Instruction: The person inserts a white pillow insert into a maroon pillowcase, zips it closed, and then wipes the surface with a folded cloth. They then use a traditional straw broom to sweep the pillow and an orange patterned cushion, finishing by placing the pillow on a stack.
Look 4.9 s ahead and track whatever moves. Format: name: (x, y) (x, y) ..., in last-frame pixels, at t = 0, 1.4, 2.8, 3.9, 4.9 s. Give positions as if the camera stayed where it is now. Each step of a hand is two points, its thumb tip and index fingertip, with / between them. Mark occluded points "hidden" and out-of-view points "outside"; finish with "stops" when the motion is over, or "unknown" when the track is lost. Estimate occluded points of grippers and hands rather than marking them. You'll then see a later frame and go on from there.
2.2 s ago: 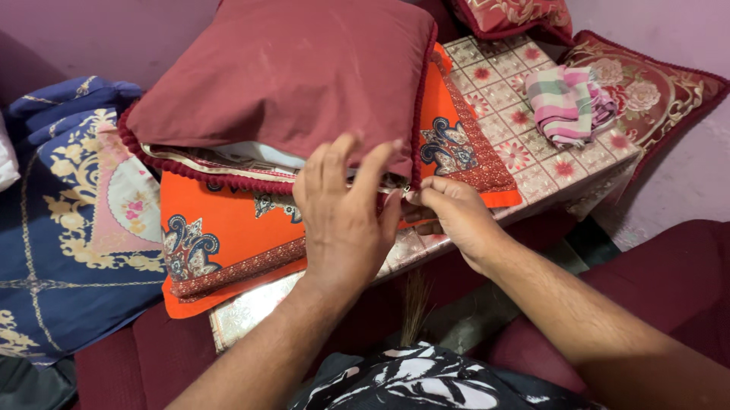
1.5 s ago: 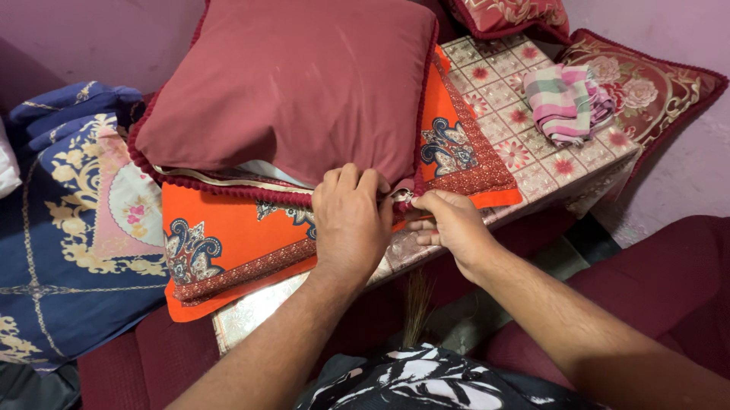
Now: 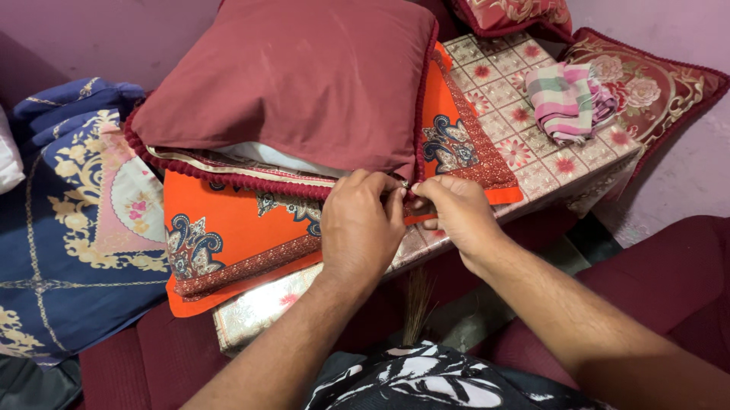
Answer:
pink, green and white checked cloth: (568, 102) (568, 102) (568, 102) (589, 99) (580, 101)
left hand: (398, 192)/(392, 190) (305, 176)/(298, 184) (155, 196)/(153, 204) (366, 105)/(352, 82) (394, 100)/(382, 77)
right hand: (419, 186)/(413, 198) (441, 180)/(440, 188) (459, 174)/(460, 182) (553, 152)/(559, 152) (551, 128)/(547, 129)

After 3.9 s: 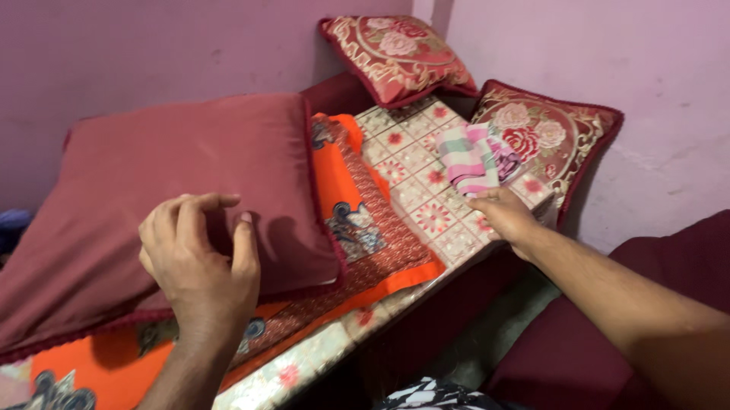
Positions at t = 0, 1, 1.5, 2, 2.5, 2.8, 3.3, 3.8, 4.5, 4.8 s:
pink, green and white checked cloth: (477, 159) (474, 160) (448, 196) (435, 242) (381, 241) (367, 274) (362, 235) (378, 235) (279, 201) (185, 215)
left hand: (247, 219)/(226, 203) (280, 203)/(263, 186) (381, 216)/(378, 219) (403, 214)/(416, 232) (339, 254)/(358, 224) (332, 256)/(374, 241) (304, 212)/(365, 195) (343, 201)/(366, 202) (268, 173)/(285, 175) (192, 186)/(199, 180)
right hand: (469, 202)/(477, 198) (464, 179)/(465, 178) (454, 205)/(447, 197) (453, 266)/(429, 244) (459, 210)/(429, 225) (407, 235)/(394, 203) (417, 190)/(420, 155) (418, 205)/(438, 171) (329, 181)/(354, 126) (257, 169)/(274, 109)

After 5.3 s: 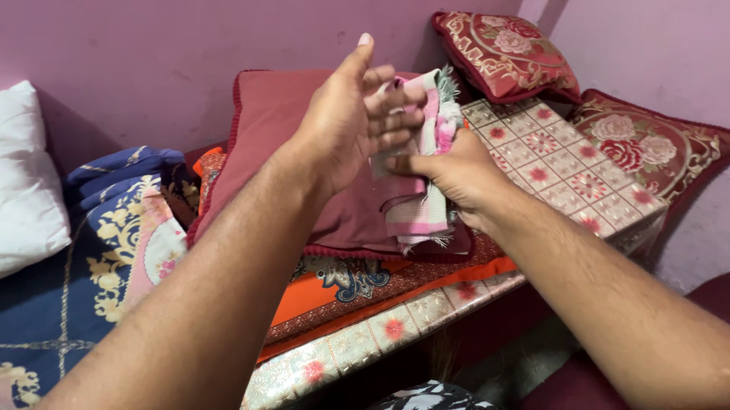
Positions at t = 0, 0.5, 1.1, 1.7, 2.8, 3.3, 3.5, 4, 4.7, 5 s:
pink, green and white checked cloth: (420, 157) (435, 154) (404, 149) (406, 154) (400, 180) (401, 183) (406, 184) (399, 190) (384, 179) (399, 118)
left hand: (362, 41)/(392, 72) (416, 115)/(413, 131) (405, 124)/(412, 126) (421, 136)/(424, 132) (388, 125)/(396, 125) (400, 125)/(410, 128) (390, 134)/(412, 130) (404, 137)/(405, 139) (385, 118)/(394, 114) (337, 65)/(299, 44)
right hand: (396, 155)/(395, 132) (447, 143)/(426, 143) (412, 179)/(440, 125) (400, 183)/(416, 157) (394, 188)/(414, 118) (400, 196)/(397, 142) (413, 185)/(392, 139) (399, 196)/(424, 138) (368, 176)/(376, 112) (378, 130)/(420, 63)

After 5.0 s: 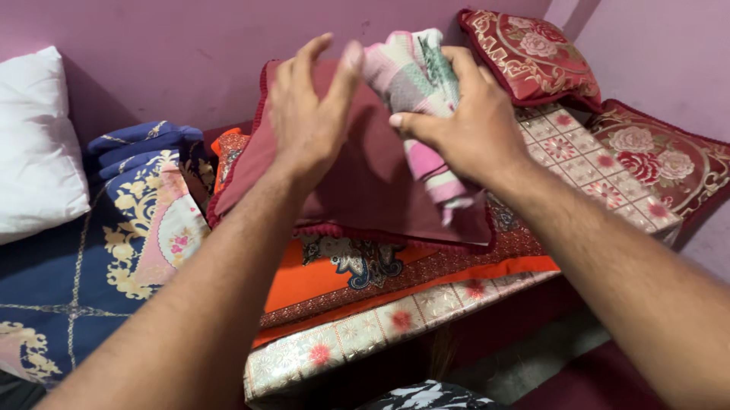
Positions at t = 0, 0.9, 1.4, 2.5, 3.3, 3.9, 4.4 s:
maroon zippered pillow: (356, 154) (358, 147) (357, 155) (322, 180) (310, 182) (317, 172) (337, 185)
pink, green and white checked cloth: (420, 114) (349, 195) (410, 145) (346, 144) (410, 211) (380, 176) (377, 105)
left hand: (364, 55)/(323, 31) (350, 227)/(275, 146) (358, 225)/(272, 145) (389, 214)/(328, 139) (382, 228)/(309, 134) (392, 216)/(320, 136) (409, 222)/(334, 138)
right hand: (398, 125)/(445, 59) (361, 219)/(351, 162) (410, 169)/(428, 119) (341, 164)/(360, 100) (407, 235)/(427, 179) (376, 195)/(399, 146) (372, 116)/(392, 78)

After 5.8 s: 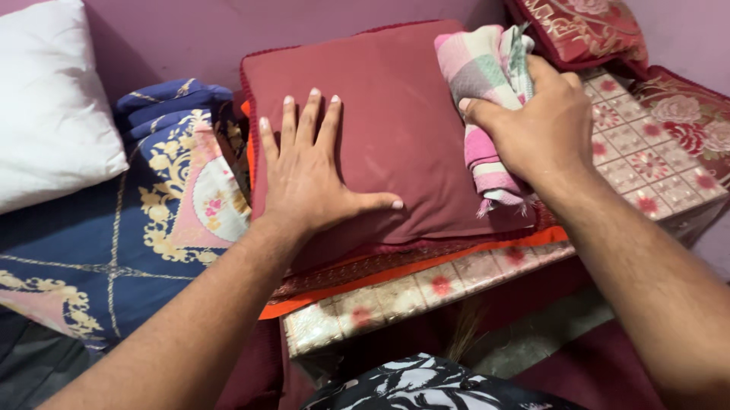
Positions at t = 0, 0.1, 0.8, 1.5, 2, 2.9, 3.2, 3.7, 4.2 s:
maroon zippered pillow: (376, 142) (374, 140) (377, 133) (379, 137) (366, 140) (341, 188) (345, 188) (349, 192) (345, 186)
pink, green and white checked cloth: (487, 102) (450, 116) (377, 163) (469, 72) (517, 163) (498, 196) (424, 149) (429, 112) (460, 113)
left hand: (401, 207)/(330, 94) (394, 215)/(330, 101) (391, 210)/(340, 108) (397, 235)/(347, 126) (325, 143)/(242, 149) (413, 134)/(376, 79) (415, 157)/(387, 96) (422, 165)/(386, 110) (417, 169)/(382, 109)
right hand: (465, 112)/(511, 71) (427, 123)/(476, 83) (376, 189)/(404, 130) (457, 84)/(491, 37) (504, 153)/(513, 151) (515, 188)/(473, 191) (420, 168)/(426, 120) (422, 124)/(449, 83) (453, 132)/(476, 89)

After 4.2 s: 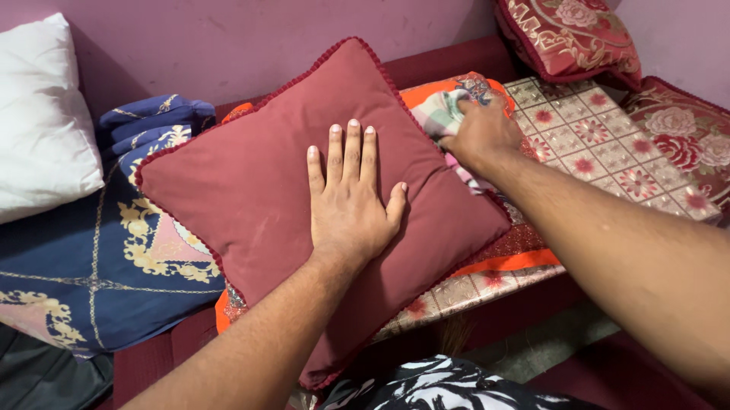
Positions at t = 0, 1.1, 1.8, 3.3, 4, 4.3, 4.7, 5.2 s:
maroon zippered pillow: (328, 205) (331, 197) (341, 198) (359, 167) (374, 156) (388, 160) (384, 170) (406, 168)
pink, green and white checked cloth: (447, 128) (415, 78) (262, 145) (370, 258) (563, 162) (443, 196) (545, 124) (515, 181)
left hand: (401, 188)/(365, 128) (410, 194)/(372, 136) (424, 205)/(392, 178) (285, 175)/(322, 181) (318, 178)/(338, 185) (342, 194)/(371, 186) (351, 201)/(359, 204) (464, 263)/(462, 255)
right hand: (440, 146)/(463, 103) (412, 105)/(436, 56) (268, 167)/(270, 103) (376, 283)/(370, 195) (549, 169)/(590, 139) (456, 217)/(447, 152) (539, 126)/(566, 112) (531, 193)/(537, 157)

